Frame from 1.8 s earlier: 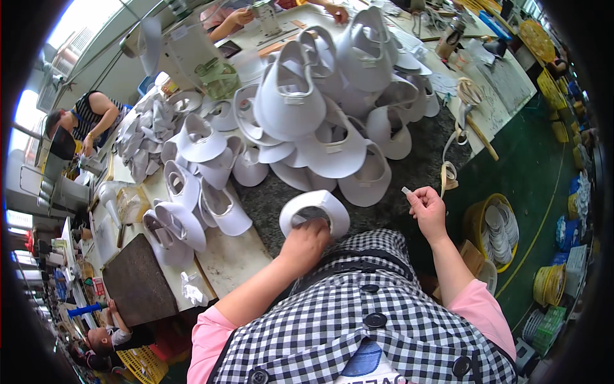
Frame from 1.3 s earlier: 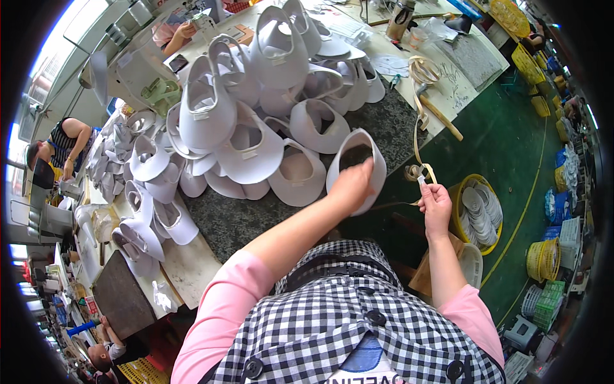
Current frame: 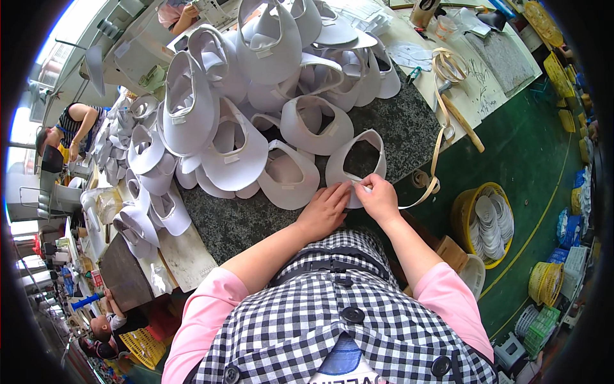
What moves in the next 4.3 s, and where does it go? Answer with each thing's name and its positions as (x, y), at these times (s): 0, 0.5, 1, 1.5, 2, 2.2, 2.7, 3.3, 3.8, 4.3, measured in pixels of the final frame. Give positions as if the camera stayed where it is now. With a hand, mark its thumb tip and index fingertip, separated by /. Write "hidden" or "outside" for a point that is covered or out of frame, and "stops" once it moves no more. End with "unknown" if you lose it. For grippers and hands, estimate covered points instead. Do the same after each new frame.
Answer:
beige tape strip: (434, 173) (434, 169) (435, 171) (430, 163) (433, 155) (429, 157) (416, 156) (406, 161) (423, 140) (430, 150)
white shoe upper: (355, 168) (356, 166) (364, 164) (365, 157) (226, 39) (229, 49) (236, 70) stops
white shoe upper: (146, 149) (146, 149) (146, 149) (146, 149) (146, 149) (146, 149) (137, 154) (119, 141) (340, 170) (351, 164)
left hand: (342, 216)/(348, 192) (348, 207)/(356, 181) (360, 196)/(361, 186) (358, 197)/(358, 189) (241, 74)/(233, 58) (240, 80)/(224, 55) (156, 133)/(148, 124) (138, 149)/(128, 149) (358, 205)/(353, 188) (359, 190)/(362, 170)
right hand: (357, 185)/(362, 186) (367, 187)/(373, 187) (370, 193)/(375, 190) (365, 194)/(371, 192) (382, 179)/(389, 183) (370, 184)/(375, 185) (355, 190)/(360, 191) (366, 199)/(368, 202) (415, 165)/(412, 159) (392, 180)/(390, 178)

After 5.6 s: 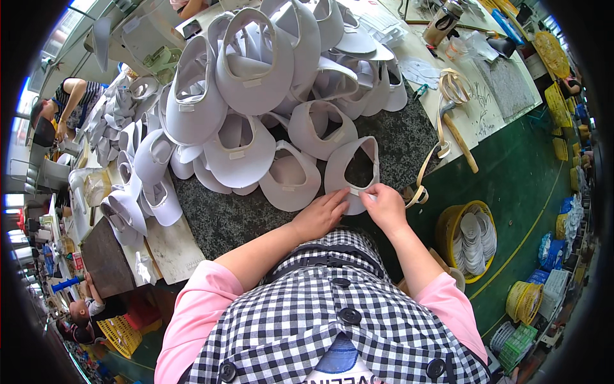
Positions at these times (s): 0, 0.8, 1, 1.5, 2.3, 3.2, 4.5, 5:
beige tape strip: (422, 173) (426, 173) (426, 172) (433, 156) (416, 169) (417, 165) (427, 169) (427, 169)
white shoe upper: (352, 173) (361, 189) (359, 189) (319, 129) (189, 76) stops
white shoe upper: (153, 156) (153, 156) (153, 156) (153, 156) (142, 165) (265, 184) (360, 175) (361, 175)
left hand: (338, 219)/(347, 200) (361, 210)/(361, 200) (365, 212)/(362, 203) (327, 184)/(329, 175) (161, 135)/(156, 124) (285, 220)/(271, 216) (344, 219)/(358, 199) (344, 219)/(358, 200)
right hand: (361, 193)/(366, 194) (372, 208)/(376, 205) (374, 209)/(378, 206) (402, 183)/(410, 188) (366, 209)/(374, 211) (374, 187)/(379, 190) (366, 200)/(369, 199) (364, 196)/(368, 196)

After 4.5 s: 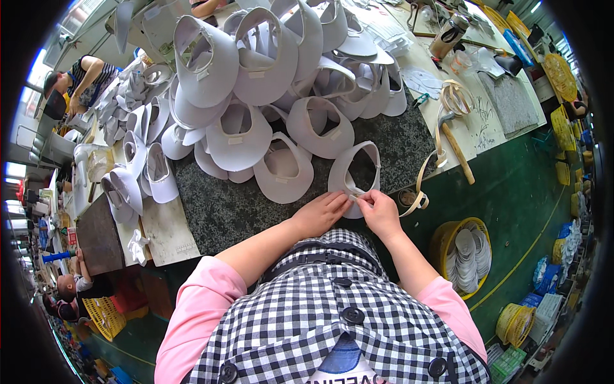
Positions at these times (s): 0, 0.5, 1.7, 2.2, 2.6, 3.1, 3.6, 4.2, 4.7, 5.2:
beige tape strip: (421, 175) (422, 175) (422, 177) (422, 176) (429, 170) (429, 170) (419, 164) (408, 178) (406, 181) (402, 185)
white shoe upper: (355, 176) (355, 176) (352, 182) (349, 179) (350, 87) (236, 23) (242, 46) stops
left hand: (335, 217)/(350, 199) (335, 217)/(351, 199) (359, 203)/(359, 196) (354, 201)/(352, 198) (363, 122)/(362, 115) (243, 29)/(242, 15) (345, 202)/(349, 177) (304, 216)/(304, 203) (267, 214)/(260, 193) (170, 188)/(156, 182)
right hand: (359, 200)/(362, 200) (357, 197)/(361, 197) (368, 204)/(373, 200) (378, 194)/(384, 194) (395, 187)/(399, 189) (376, 199)/(379, 197) (346, 189)/(340, 189) (321, 190)/(314, 194) (288, 207)/(298, 213) (292, 219)/(302, 225)

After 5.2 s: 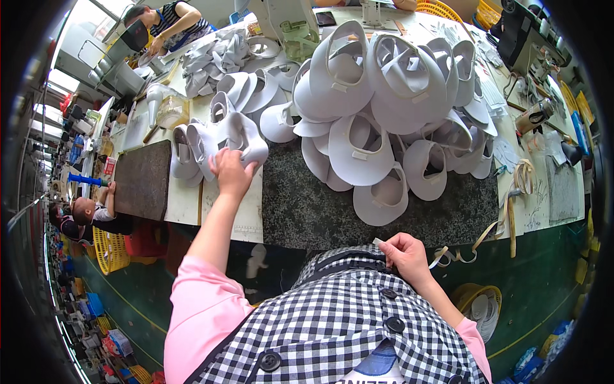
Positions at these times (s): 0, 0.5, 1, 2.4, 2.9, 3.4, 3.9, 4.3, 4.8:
beige tape strip: (477, 245) (480, 243) (492, 235) (490, 237) (493, 236) (493, 237) (492, 238) (493, 235) (483, 250)
white shoe upper: (244, 140) (302, 187) (429, 212) (422, 208) (426, 209) (438, 210) (481, 119) (465, 56) (460, 74)
left hand: (252, 167)/(239, 156) (340, 212)/(328, 204) (419, 232)/(432, 218) (398, 249)/(412, 229) (413, 233)/(418, 220) (423, 235)/(422, 229) (466, 153)/(459, 149) (459, 61)/(448, 54) (436, 83)/(451, 76)
right hand: (380, 243)/(384, 251) (409, 239)/(409, 244) (482, 249)/(475, 250) (421, 227)/(427, 229) (423, 233)/(427, 231) (427, 234)/(431, 234) (448, 236)/(450, 240) (440, 239)/(441, 243) (435, 250)/(435, 249)

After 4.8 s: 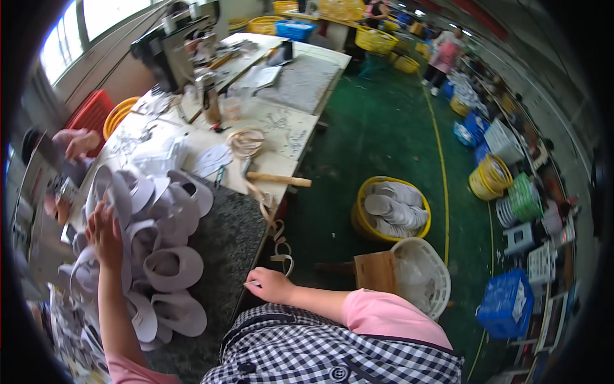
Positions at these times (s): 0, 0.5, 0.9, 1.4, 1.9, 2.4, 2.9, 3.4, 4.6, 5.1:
beige tape strip: (275, 228) (277, 229) (282, 229) (273, 234) (271, 236) (270, 242) (266, 247) (246, 263) (230, 310) (232, 312)
white shoe upper: (110, 197) (111, 189) (130, 180) stops
left hand: (112, 222)/(109, 207) (122, 218)/(107, 192) (178, 269)/(169, 244) (224, 318)/(214, 307) (219, 320)/(218, 318) (198, 346)/(195, 337) (205, 347)/(202, 345) (192, 361)/(178, 353) (105, 337)/(98, 325) (113, 342)/(107, 329)
right hand: (246, 286)/(249, 283) (245, 292)/(247, 288) (235, 295)/(236, 291) (214, 311)/(216, 311) (213, 314)/(211, 313) (192, 350)/(195, 349) (207, 345)/(210, 345) (201, 339)/(205, 339) (208, 343)/(211, 342) (208, 345)/(211, 344)

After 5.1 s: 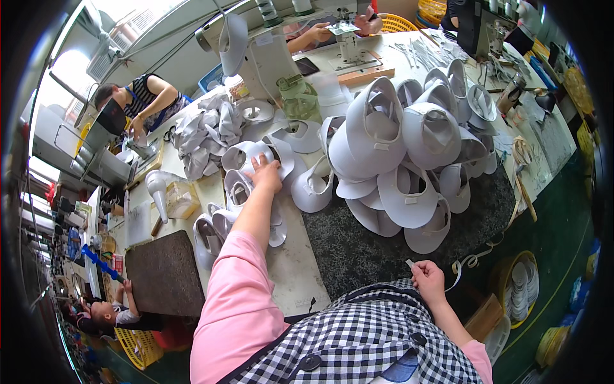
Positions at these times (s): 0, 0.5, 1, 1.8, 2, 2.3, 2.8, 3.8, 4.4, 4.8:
beige tape strip: (473, 259) (475, 263) (471, 262) (473, 263) (477, 261) (485, 252) (472, 262) stops
white shoe upper: (245, 156) (243, 133) (286, 231) (290, 221) (291, 217) (383, 260) (373, 273) (401, 264) stops
stack of white shoe uppers: (281, 156) (258, 134) (328, 258) stops
left hand: (273, 182)/(278, 166) (249, 151)/(240, 142) (308, 280)/(315, 259) (285, 225)/(277, 209) (298, 223)/(288, 211) (383, 272)/(383, 260) (366, 294)/(371, 274) (373, 295)/(389, 284) (367, 294)/(383, 281) (370, 292)/(385, 278)
right hand: (413, 267)/(412, 268) (415, 268)/(415, 269) (407, 266)/(406, 268) (416, 263)/(414, 264) (426, 258)/(424, 259) (443, 252)/(441, 254) (419, 269)/(417, 270) (403, 274)/(403, 272) (394, 275)/(397, 274) (401, 276)/(407, 273)

